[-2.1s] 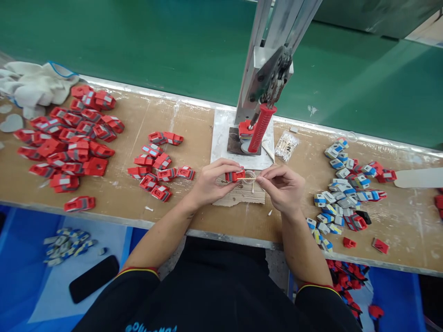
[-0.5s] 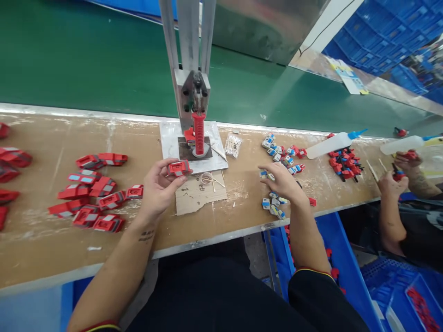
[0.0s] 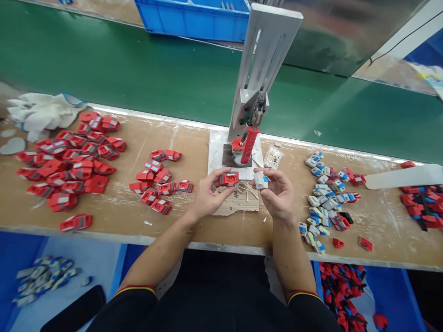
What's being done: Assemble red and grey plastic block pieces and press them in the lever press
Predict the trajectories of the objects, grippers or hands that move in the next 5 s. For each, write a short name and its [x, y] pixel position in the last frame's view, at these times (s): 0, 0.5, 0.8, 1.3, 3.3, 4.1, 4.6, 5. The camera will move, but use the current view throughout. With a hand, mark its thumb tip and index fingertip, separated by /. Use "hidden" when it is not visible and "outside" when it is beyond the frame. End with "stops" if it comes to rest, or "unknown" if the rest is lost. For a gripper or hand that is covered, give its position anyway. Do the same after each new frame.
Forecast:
red plastic block piece: [228, 179] [230, 181] [228, 179] [234, 177] [256, 193] [264, 191] [196, 164] [209, 155]
grey block piece with blue and yellow print: [261, 180] [247, 184] [245, 188] [240, 186] [259, 205] [266, 204] [198, 173] [201, 155]
left hand: [235, 188]/[232, 170] [233, 185]/[233, 174] [230, 184]/[229, 177] [239, 194]/[237, 177] [262, 221]/[249, 195] [273, 220]/[261, 183] [205, 167]/[199, 155] [195, 143]/[196, 141]
right hand: [260, 192]/[262, 175] [244, 189]/[247, 180] [250, 176]/[247, 192] [247, 173]/[247, 193] unknown

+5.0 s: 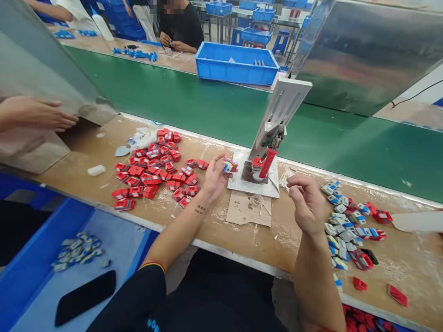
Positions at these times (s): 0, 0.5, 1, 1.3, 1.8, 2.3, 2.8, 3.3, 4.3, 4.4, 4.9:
red plastic block piece: [233, 168] [228, 178] [236, 174] [244, 173] [245, 170] [245, 169] [245, 164] [258, 165] [258, 181] [259, 181] [259, 174]
grey block piece with blue and yellow print: [227, 167] [219, 175] [237, 180] [237, 176] [237, 171] [238, 166] [238, 160] [255, 162] hidden hidden hidden
red and grey block assembly: [258, 164] [258, 164] [258, 164] [258, 164] [258, 164] [294, 166] [296, 153] [334, 164] stops
red-handled press lever: [267, 163] [267, 163] [268, 165] [291, 156] [310, 77] stops
left hand: [225, 157]/[225, 156] [213, 157]/[231, 165] [244, 183]/[244, 166] [247, 182]/[257, 163] [249, 181]/[255, 164] [243, 159]/[241, 160] [247, 170]/[241, 162] [260, 171]/[258, 164] [257, 193]/[262, 173] [258, 192]/[263, 175] [261, 185]/[257, 167]
right hand: [286, 188]/[282, 185] [260, 187]/[257, 175] [260, 187]/[257, 177] [309, 180]/[294, 151] [271, 168]/[274, 156] [291, 167]/[290, 163] [297, 153]/[293, 148] [306, 106]/[315, 74] [259, 183]/[258, 176] [260, 180]/[259, 178] [261, 166]/[261, 169]

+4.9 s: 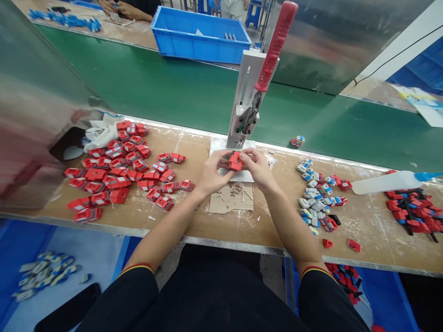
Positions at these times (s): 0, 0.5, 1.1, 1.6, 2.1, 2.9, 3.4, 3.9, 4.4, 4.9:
red plastic block piece: [235, 161] [235, 150] stops
red plastic block piece: [186, 185] [186, 185] [186, 185] [186, 185] [186, 185] [222, 175] [222, 182] [227, 188] [226, 187] [223, 184]
thin wooden stick: hidden hidden hidden hidden hidden hidden [246, 182] [236, 184] [238, 184] [235, 188]
red-handled press lever: [276, 47] [276, 47] [260, 147] [249, 159] [243, 146] stops
left hand: [239, 172]/[234, 154] [234, 156]/[234, 148] [237, 156]/[236, 147] unknown
right hand: [236, 153]/[238, 156] [252, 136]/[254, 141] [248, 145]/[246, 130] [233, 148]/[227, 151] [223, 164]/[236, 174] [241, 184]/[238, 188] [248, 182]/[253, 186] [240, 183]/[247, 188] [244, 184]/[249, 189] [240, 186]/[243, 191]

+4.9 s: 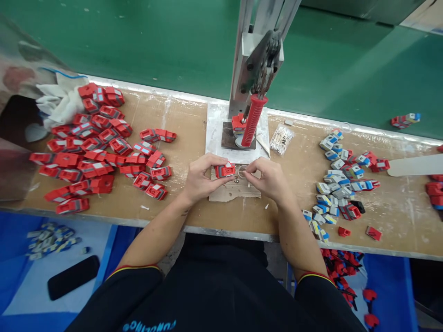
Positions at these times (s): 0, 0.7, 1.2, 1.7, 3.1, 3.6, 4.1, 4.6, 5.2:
red plastic block piece: [225, 171] [226, 172] [225, 171] [220, 162] [226, 178] [227, 182] [230, 187] [236, 187] [238, 194]
grey block piece with blue and yellow print: hidden hidden hidden hidden [263, 186] [242, 181] [242, 194] [241, 198] [239, 205]
thin wooden stick: [240, 173] [239, 176] [253, 172] hidden hidden hidden hidden hidden hidden
left hand: [235, 179]/[228, 166] [238, 180]/[231, 168] [236, 179]/[229, 167] [227, 169]/[220, 156] [237, 192]/[231, 171] [237, 187]/[233, 178] [237, 203]/[231, 172] [245, 209]/[242, 181] [245, 216]/[241, 191]
right hand: [247, 171]/[250, 177] [243, 175]/[250, 181] [254, 170]/[262, 178] [318, 145]/[318, 145] [268, 198]/[259, 175] [238, 190]/[244, 176] [236, 197]/[242, 194] [259, 197]/[244, 181] [261, 181]/[240, 193]

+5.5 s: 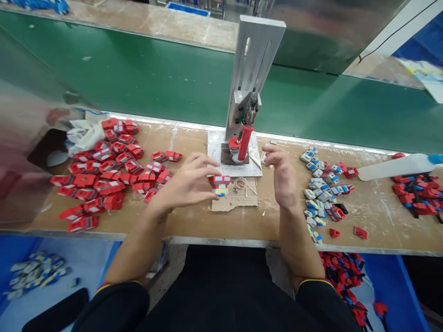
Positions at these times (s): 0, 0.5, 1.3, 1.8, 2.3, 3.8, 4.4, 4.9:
red plastic block piece: [235, 143] [235, 143] [256, 147] [272, 153] [273, 155] [287, 175] stops
grey block piece with blue and yellow print: hidden hidden [253, 157] [268, 163] [268, 166] hidden [291, 180] [291, 180]
red plastic block piece: [220, 181] [223, 159] [208, 147] [200, 162] [200, 166] [227, 143] [226, 165] [219, 162]
grey block piece with blue and yellow print: [221, 192] [223, 168] [208, 158] [194, 168] [191, 167] [219, 139] [220, 157] [212, 157]
red-handled press lever: [244, 143] outside [271, 36] [271, 36] [271, 36] [286, 18] [246, 145] [282, 2]
left hand: [225, 194]/[225, 176] [223, 170]/[227, 162] [212, 166]/[209, 147] [191, 163]/[197, 157] [189, 162]/[194, 158] [232, 137]/[227, 139] [228, 155]/[228, 163] [222, 150]/[221, 156]
right hand: [273, 163]/[255, 162] outside/[279, 49] [254, 151]/[253, 147] [273, 159]/[267, 147] [275, 159]/[269, 149] [271, 76]/[291, 30] [240, 177]/[238, 143] outside

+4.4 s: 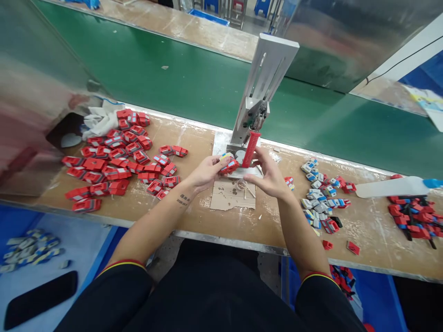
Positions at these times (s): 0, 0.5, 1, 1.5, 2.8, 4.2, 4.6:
red plastic block piece: [230, 166] [224, 163] [240, 161] [240, 152] [234, 141] [243, 144] [243, 145]
grey block piece with blue and yellow print: [226, 158] [217, 157] [229, 162] hidden [234, 148] [243, 152] hidden
red-handled press lever: [251, 149] [298, 29] [295, 40] [295, 40] [295, 40] [300, 26] [291, 125]
left hand: [233, 157]/[232, 165] [228, 151]/[226, 158] [238, 157]/[235, 161] [237, 159]/[242, 148] [235, 152]/[235, 138] [241, 153]/[245, 144] [242, 154]/[245, 143]
right hand: [242, 178]/[244, 146] [336, 36]/[315, 26] [231, 167]/[240, 159] [243, 160]/[238, 151] [237, 158]/[246, 153] [274, 60]/[295, 5] [266, 129]/[284, 92]

